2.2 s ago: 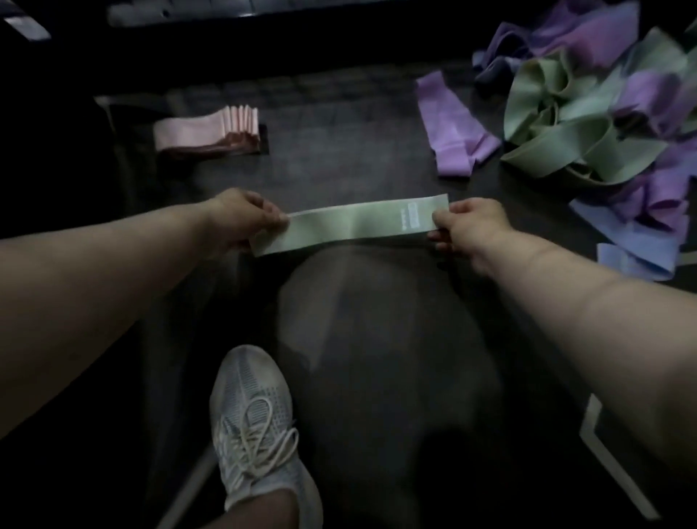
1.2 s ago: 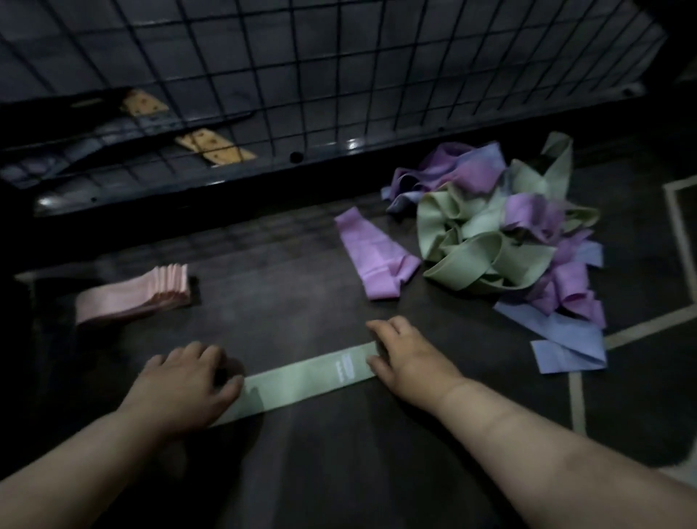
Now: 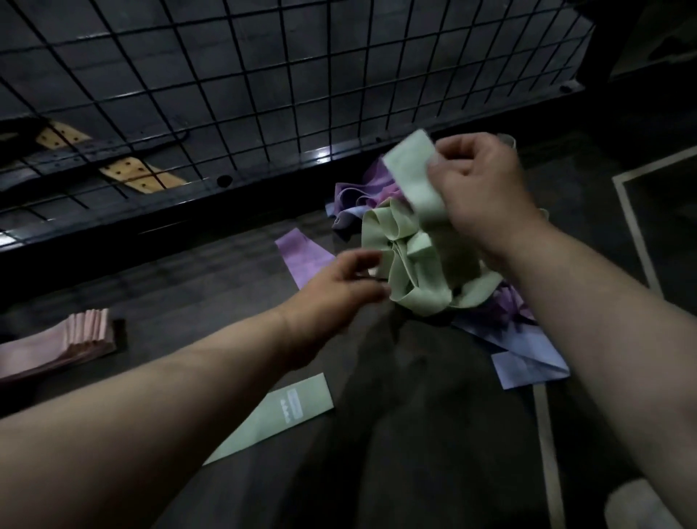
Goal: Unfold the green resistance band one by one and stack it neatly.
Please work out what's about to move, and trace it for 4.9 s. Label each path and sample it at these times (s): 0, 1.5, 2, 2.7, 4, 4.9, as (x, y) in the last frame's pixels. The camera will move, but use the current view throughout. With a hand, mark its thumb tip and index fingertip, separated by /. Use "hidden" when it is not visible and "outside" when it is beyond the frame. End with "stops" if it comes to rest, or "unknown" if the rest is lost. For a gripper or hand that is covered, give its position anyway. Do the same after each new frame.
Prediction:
green resistance band: (419, 180) (204, 351) (207, 450) (220, 438) (212, 412) (215, 409)
left hand: (400, 293)/(390, 256) (187, 399)/(194, 378) (133, 458)/(129, 458) (137, 498)/(131, 440) (115, 439)/(109, 450) (183, 344)/(165, 325)
right hand: (432, 152)/(440, 145) (282, 265)/(275, 268) (306, 389)/(313, 389) (321, 420)/(305, 374) (313, 359)/(317, 350) (454, 204)/(452, 207)

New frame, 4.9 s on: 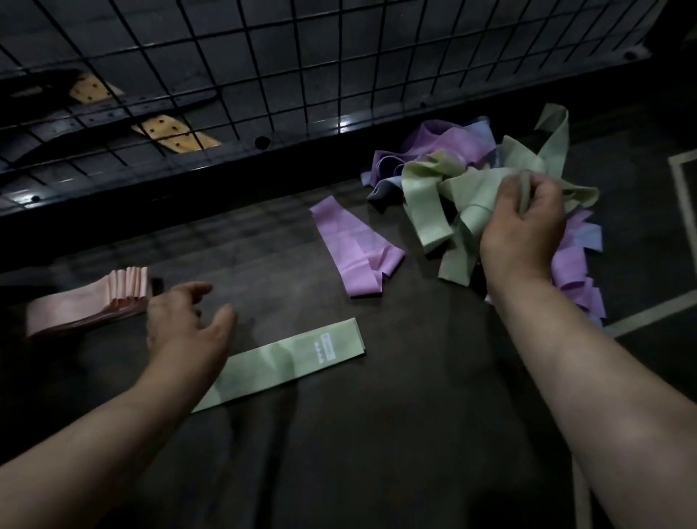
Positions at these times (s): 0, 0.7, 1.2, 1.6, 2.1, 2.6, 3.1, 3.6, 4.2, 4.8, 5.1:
green resistance band: (485, 194) (461, 192) (411, 217) (378, 235) (269, 241) (311, 258) (322, 246) (264, 285) (249, 343) (262, 375) (267, 379)
left hand: (227, 304)/(209, 284) (459, 234)/(445, 206) (385, 205)/(394, 208) (389, 211)/(400, 225) (278, 222)/(295, 236) (291, 292)/(332, 229) (297, 293)/(318, 229) (287, 321)/(296, 262) (164, 395)/(173, 379) (175, 386)/(170, 381) (178, 394)/(175, 385)
right hand: (516, 175)/(512, 177) (459, 186)/(477, 160) (504, 211)/(547, 191) (390, 256)/(388, 223) (382, 236)/(361, 268) (351, 207)/(319, 218) (311, 227)/(300, 223) (267, 315)/(242, 298) (341, 304)/(337, 301) (346, 343)/(349, 321) (350, 353)/(348, 324)

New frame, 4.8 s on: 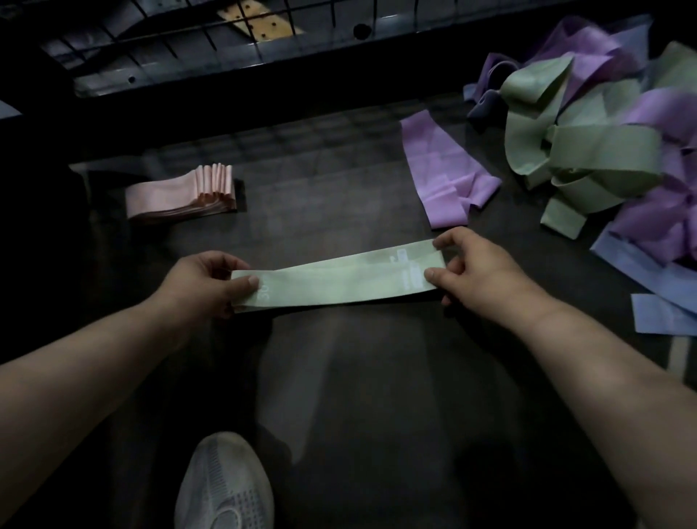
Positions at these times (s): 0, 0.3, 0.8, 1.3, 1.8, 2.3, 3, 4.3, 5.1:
green resistance band: (338, 287) (342, 291) (340, 273) (346, 280) (335, 281) (308, 288) (320, 289) (305, 305) (305, 305)
green resistance band: (534, 112) (534, 112) (534, 112) (534, 112) (534, 112) (534, 112) (534, 112) (537, 86) outside
left hand: (257, 283)/(251, 277) (258, 291)/(257, 282) (272, 311)/(255, 262) (271, 311)/(260, 270) (246, 300)/(246, 301) (215, 306)/(218, 299) (242, 334)/(244, 285) (441, 220)/(436, 189) outside
right hand: (427, 270)/(433, 248) (429, 280)/(430, 251) (426, 288)/(419, 230) (419, 291)/(423, 243) (429, 265)/(438, 265) (401, 267)/(412, 261) (399, 293)/(390, 247) (513, 116)/(518, 88) unknown

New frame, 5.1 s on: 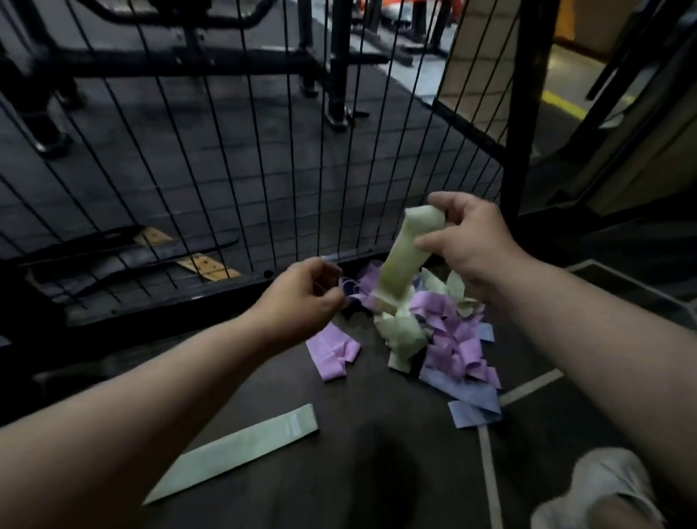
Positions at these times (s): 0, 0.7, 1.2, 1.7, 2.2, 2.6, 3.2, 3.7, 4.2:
green resistance band: (403, 260) hidden (258, 495) (264, 433) (258, 464) hidden outside (374, 471) (454, 433)
left hand: (344, 289)/(343, 276) (260, 426)/(271, 423) (192, 303)/(138, 198) (253, 252)/(259, 188) (167, 369)/(226, 277) (336, 438)/(439, 374) (456, 496)/(441, 398) (412, 458)/(390, 392) outside

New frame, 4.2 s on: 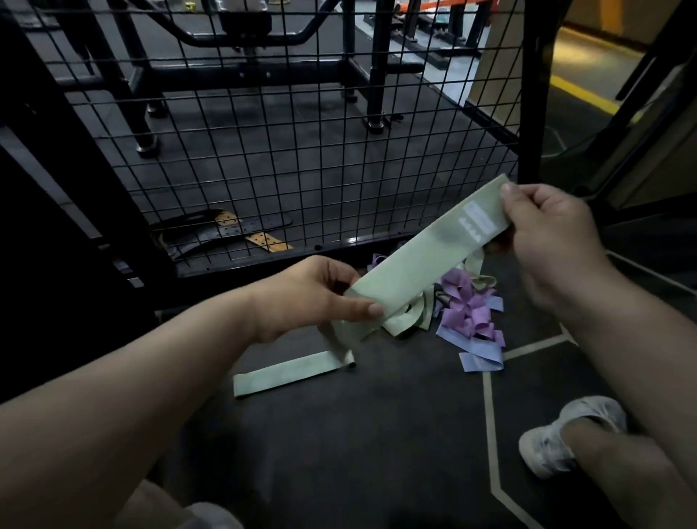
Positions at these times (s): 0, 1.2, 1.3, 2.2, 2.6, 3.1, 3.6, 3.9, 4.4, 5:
green resistance band: (425, 260) (264, 312) (273, 316) (291, 363) (296, 361) (295, 361) (294, 362) (301, 355) stops
green resistance band: hidden hidden hidden (405, 312) (405, 312) (405, 312) (405, 312) (405, 312) (411, 287) (316, 260)
left hand: (387, 313)/(375, 311) (195, 292)/(196, 293) (204, 311)/(206, 309) (235, 382)/(232, 377) (254, 411)/(251, 367) (261, 393)/(260, 364) (237, 384)/(238, 389) (248, 368)/(232, 361) (282, 338)/(271, 327) (283, 293)/(289, 291)
right hand: (508, 181)/(496, 192) (362, 288)/(358, 293) (365, 297)/(361, 299) (342, 352)/(347, 350) (345, 373)/(334, 339) (338, 368)/(333, 340) (348, 353)/(351, 352) (382, 337)/(386, 331) (400, 302)/(401, 294) (319, 240)/(322, 222)

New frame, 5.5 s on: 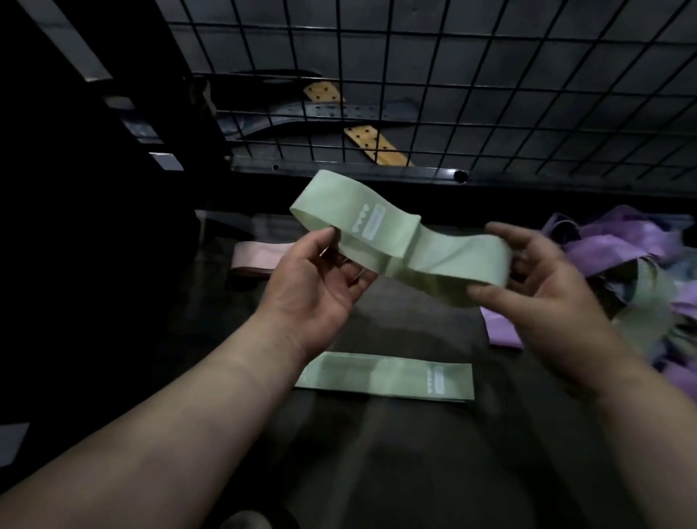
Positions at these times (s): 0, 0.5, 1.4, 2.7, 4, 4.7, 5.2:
green resistance band: (397, 237) (388, 237) (417, 244) (369, 374) (371, 373) (368, 375) (373, 368)
left hand: (341, 233)/(359, 220) (367, 250)/(396, 242) (370, 302)/(390, 274) (296, 354)/(290, 345) (281, 356)/(281, 349) (292, 357)/(281, 349) (309, 373)/(294, 330)
right hand: (470, 291)/(483, 226) (418, 265)/(397, 272) (485, 222)/(491, 223) (464, 366)/(471, 374) (467, 382)/(474, 388) (455, 384)/(466, 380) (444, 385)/(469, 340)

